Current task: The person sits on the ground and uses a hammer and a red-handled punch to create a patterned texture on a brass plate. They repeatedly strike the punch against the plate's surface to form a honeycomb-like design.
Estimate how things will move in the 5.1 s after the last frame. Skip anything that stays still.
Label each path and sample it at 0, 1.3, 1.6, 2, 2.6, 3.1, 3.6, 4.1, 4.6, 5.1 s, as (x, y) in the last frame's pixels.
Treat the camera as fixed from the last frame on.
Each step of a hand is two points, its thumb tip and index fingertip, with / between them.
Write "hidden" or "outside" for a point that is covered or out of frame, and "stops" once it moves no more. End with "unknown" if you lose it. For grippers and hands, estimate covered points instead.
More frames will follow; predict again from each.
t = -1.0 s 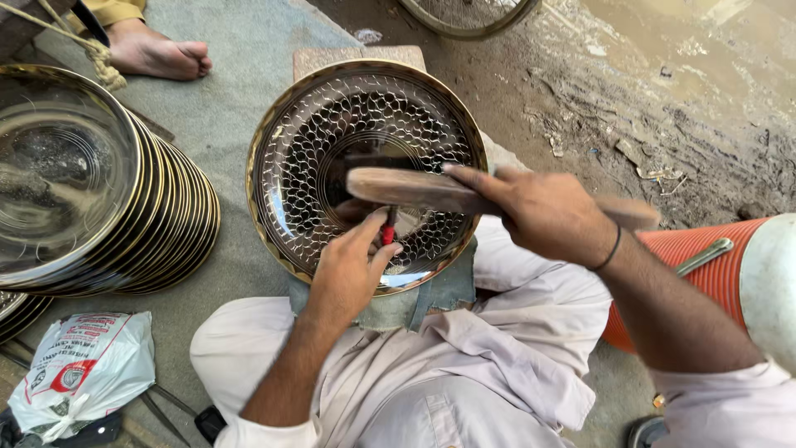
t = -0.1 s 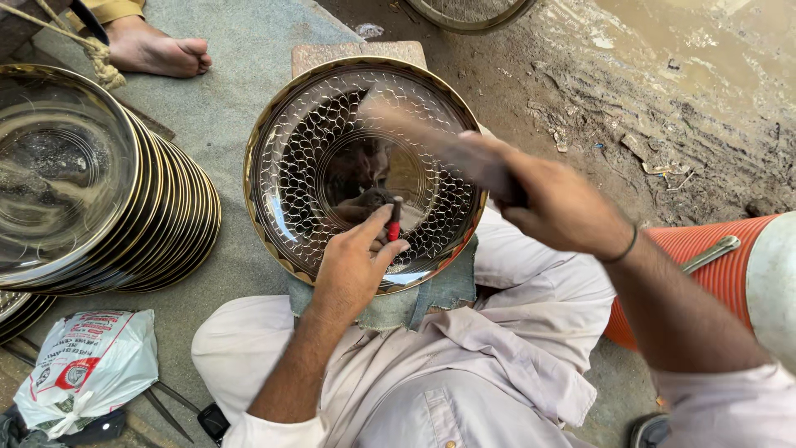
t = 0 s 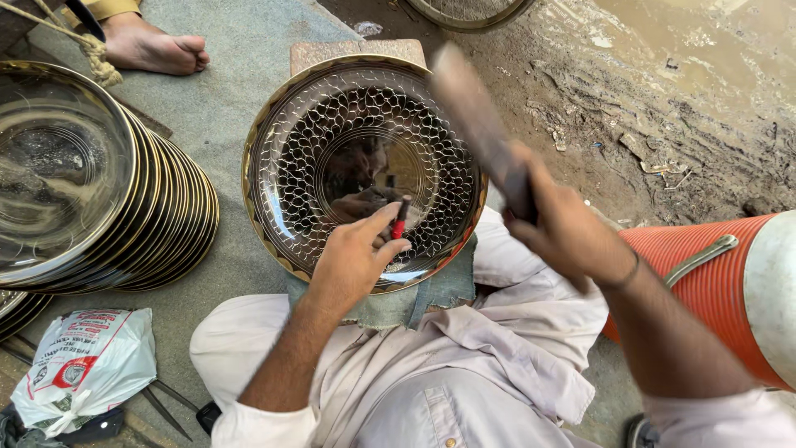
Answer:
wooden mallet stick: (507, 168) (486, 161) (522, 194) (551, 196) (476, 176) (489, 181) (498, 166) (444, 146) (522, 235) (481, 164)
red-handled punch: (399, 224) (384, 223) (412, 231) (397, 224) (359, 226) (360, 227) (341, 239) (342, 243) (399, 236) (363, 229)
left hand: (409, 247)/(400, 206) (402, 242)/(386, 209) (419, 254)/(415, 212) (406, 249)/(392, 207) (379, 240)/(357, 205) (373, 245)/(356, 203) (361, 250)/(336, 226) (362, 252)/(335, 227) (401, 260)/(401, 219) (381, 247)/(356, 210)
right hand: (511, 226)/(502, 163) (487, 176)/(433, 131) (513, 241)/(523, 196) (532, 237)/(544, 165) (472, 210)/(485, 143) (484, 224)/(486, 143) (468, 172)/(392, 158) (438, 156)/(354, 139) (535, 263)/(496, 197) (486, 193)/(435, 129)

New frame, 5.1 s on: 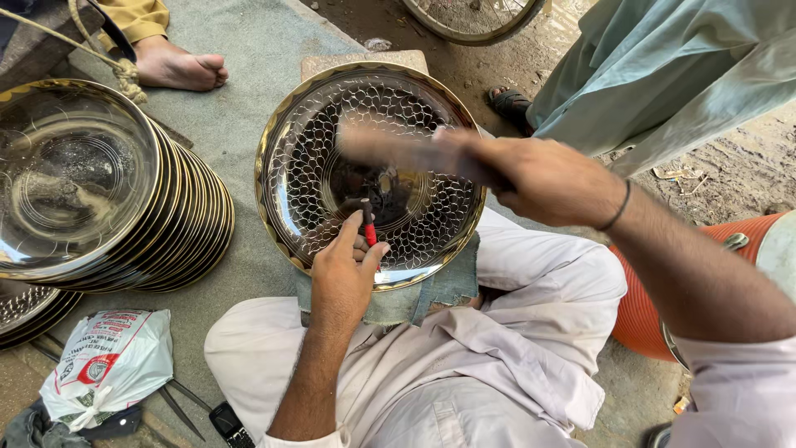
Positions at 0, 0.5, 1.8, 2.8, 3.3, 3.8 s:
wooden mallet stick: (479, 162) (420, 135) (463, 141) (521, 182) (532, 226) (477, 142)
red-handled punch: (369, 229) (351, 243) (358, 239) (408, 225) (373, 215) (369, 231)
left hand: (386, 246)/(362, 211) (373, 245)/(347, 238) (378, 245)/(360, 241) (414, 249)/(409, 214) (390, 230)/(381, 206) (388, 243)/(361, 214)
right hand: (485, 190)/(435, 129) (415, 142)/(323, 120) (438, 147)/(360, 121) (532, 229)/(509, 154) (517, 260)/(540, 203) (466, 156)/(401, 144)

